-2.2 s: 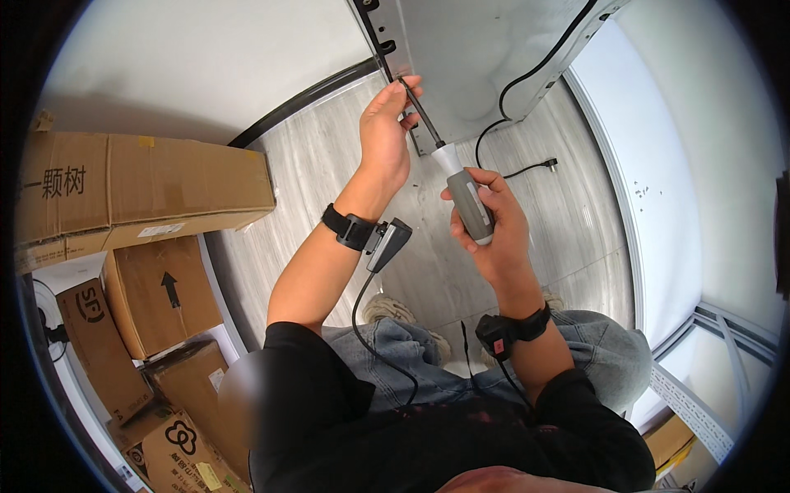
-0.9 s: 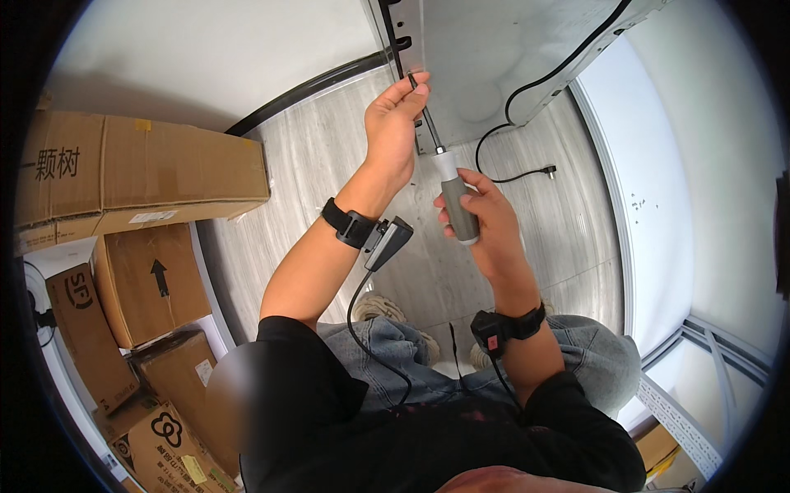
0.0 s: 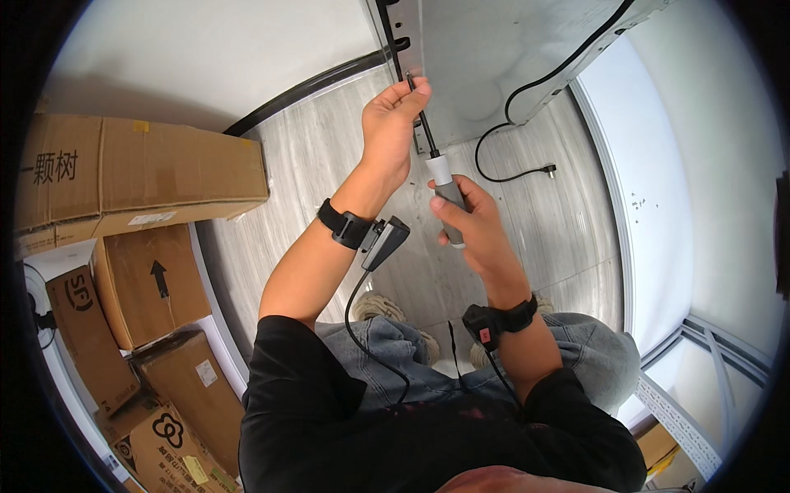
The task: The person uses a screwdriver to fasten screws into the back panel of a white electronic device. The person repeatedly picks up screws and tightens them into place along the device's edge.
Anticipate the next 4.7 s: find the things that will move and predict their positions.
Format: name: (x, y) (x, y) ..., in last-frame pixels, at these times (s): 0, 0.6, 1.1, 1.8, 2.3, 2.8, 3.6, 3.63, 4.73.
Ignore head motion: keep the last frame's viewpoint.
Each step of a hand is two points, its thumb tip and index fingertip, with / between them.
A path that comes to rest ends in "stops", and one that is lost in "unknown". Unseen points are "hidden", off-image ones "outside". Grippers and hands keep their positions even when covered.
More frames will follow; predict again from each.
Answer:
gray and white screwdriver: (441, 174) (440, 175) (440, 175) (436, 175) (434, 177) (435, 177) (441, 177) (441, 177) (532, 222)
left hand: (424, 86)/(426, 83) (421, 84)/(427, 85) (421, 85)/(427, 85) (425, 86)/(428, 83) (425, 86)/(427, 80) (424, 85)/(430, 80) (411, 81)/(428, 81) (411, 81)/(428, 82) (545, 99)/(550, 96)
right hand: (440, 197)/(430, 187) (440, 199)/(431, 184) (436, 194)/(430, 184) (445, 194)/(429, 177) (442, 195)/(430, 175) (441, 197)/(432, 177) (435, 204)/(437, 182) (435, 205)/(438, 183) (522, 242)/(529, 225)

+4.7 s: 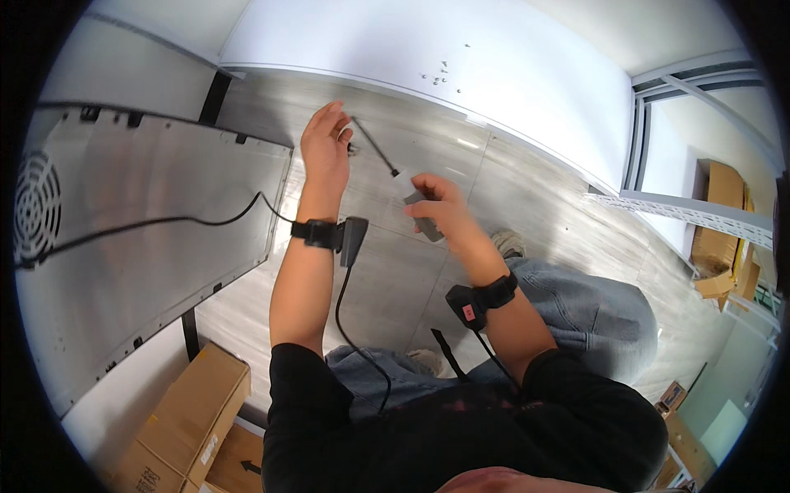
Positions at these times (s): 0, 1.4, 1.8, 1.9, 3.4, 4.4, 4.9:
gray and white screwdriver: (405, 185) (337, 220) (312, 257) (308, 259) (300, 255) stops
left hand: (337, 107)/(342, 101) (293, 198)/(304, 190) (256, 235)/(265, 223) (253, 235)/(262, 223) (253, 225)/(258, 221) stops
right hand: (409, 203)/(407, 189) (345, 226)/(340, 219) (324, 265)/(321, 259) (320, 267)/(317, 261) (313, 271)/(308, 260) (309, 271)/(304, 258) (305, 269)/(302, 257)

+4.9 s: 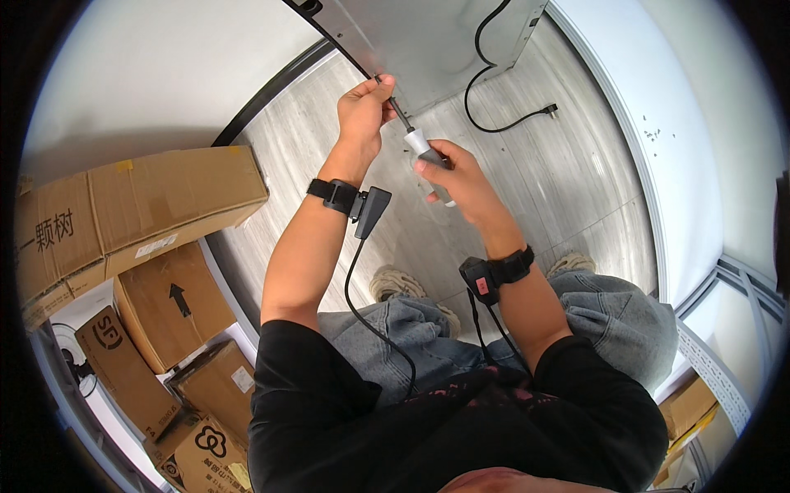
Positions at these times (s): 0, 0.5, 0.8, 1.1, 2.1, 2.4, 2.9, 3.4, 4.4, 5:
gray and white screwdriver: (418, 145) (418, 147) (420, 146) (416, 148) (423, 146) (442, 151) (554, 167) (619, 181) (480, 156) (433, 159)
small metal screw: (377, 76) (376, 76) (378, 76) (375, 76) hidden hidden (548, 97) (629, 117) hidden hidden
left hand: (392, 79)/(392, 82) (392, 81)/(392, 83) (395, 79)/(395, 82) (393, 80)/(392, 84) (378, 75)/(392, 82) (398, 80)/(407, 83) (546, 89)/(551, 94) (627, 120)/(627, 115) (450, 106)/(465, 107) (402, 109)/(410, 105)
right hand: (423, 164)/(421, 149) (427, 159)/(421, 148) (428, 163)/(421, 143) (429, 161)/(419, 148) (421, 172)/(427, 152) (440, 177)/(448, 157) (547, 185)/(555, 174) (609, 186)/(614, 184) (480, 174)/(482, 162) (441, 173)/(438, 164)

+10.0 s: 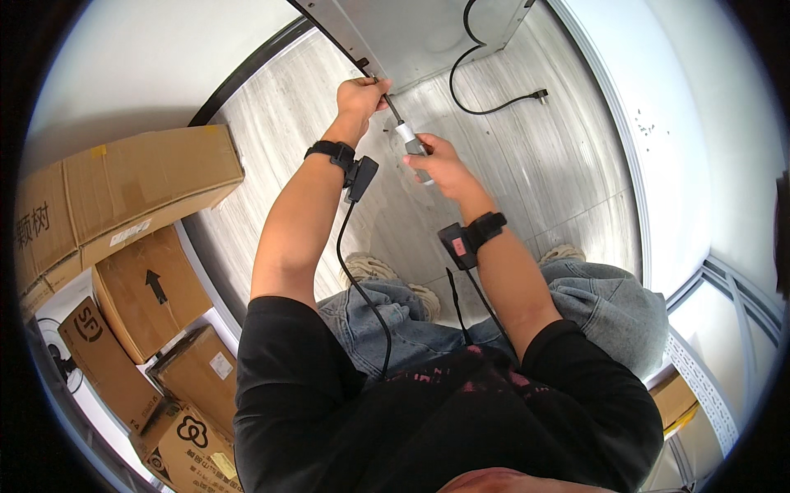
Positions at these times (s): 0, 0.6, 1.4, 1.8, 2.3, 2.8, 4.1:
gray and white screwdriver: (407, 134) (405, 135) (427, 141) (506, 137) (526, 118) (535, 131) (558, 66)
small metal screw: (374, 78) (375, 78) hidden hidden hidden (626, 131) hidden
left hand: (389, 82)/(385, 84) (389, 83)/(386, 85) (389, 83)/(395, 85) (478, 62)/(484, 66) (609, 116)/(607, 113) (625, 136)/(626, 130) outside/(534, 3)
right hand: (404, 155)/(405, 147) (403, 158)/(407, 147) (441, 150)/(433, 148) (520, 147)/(508, 141) (535, 131)/(527, 126) (543, 145)/(534, 139) (570, 84)/(563, 79)

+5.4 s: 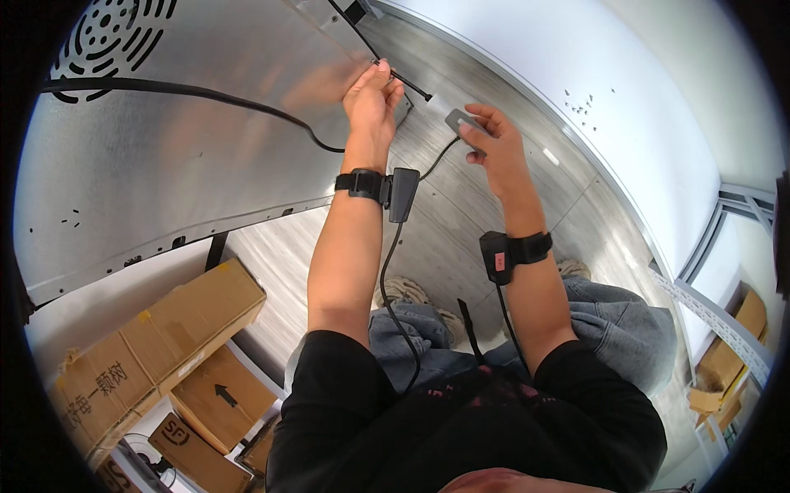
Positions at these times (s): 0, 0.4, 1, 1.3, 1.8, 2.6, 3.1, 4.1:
right hand: (466, 124)/(465, 110) (461, 129)/(466, 112) (455, 134)/(459, 120) (458, 133)/(463, 116) (450, 140)/(457, 115) stops

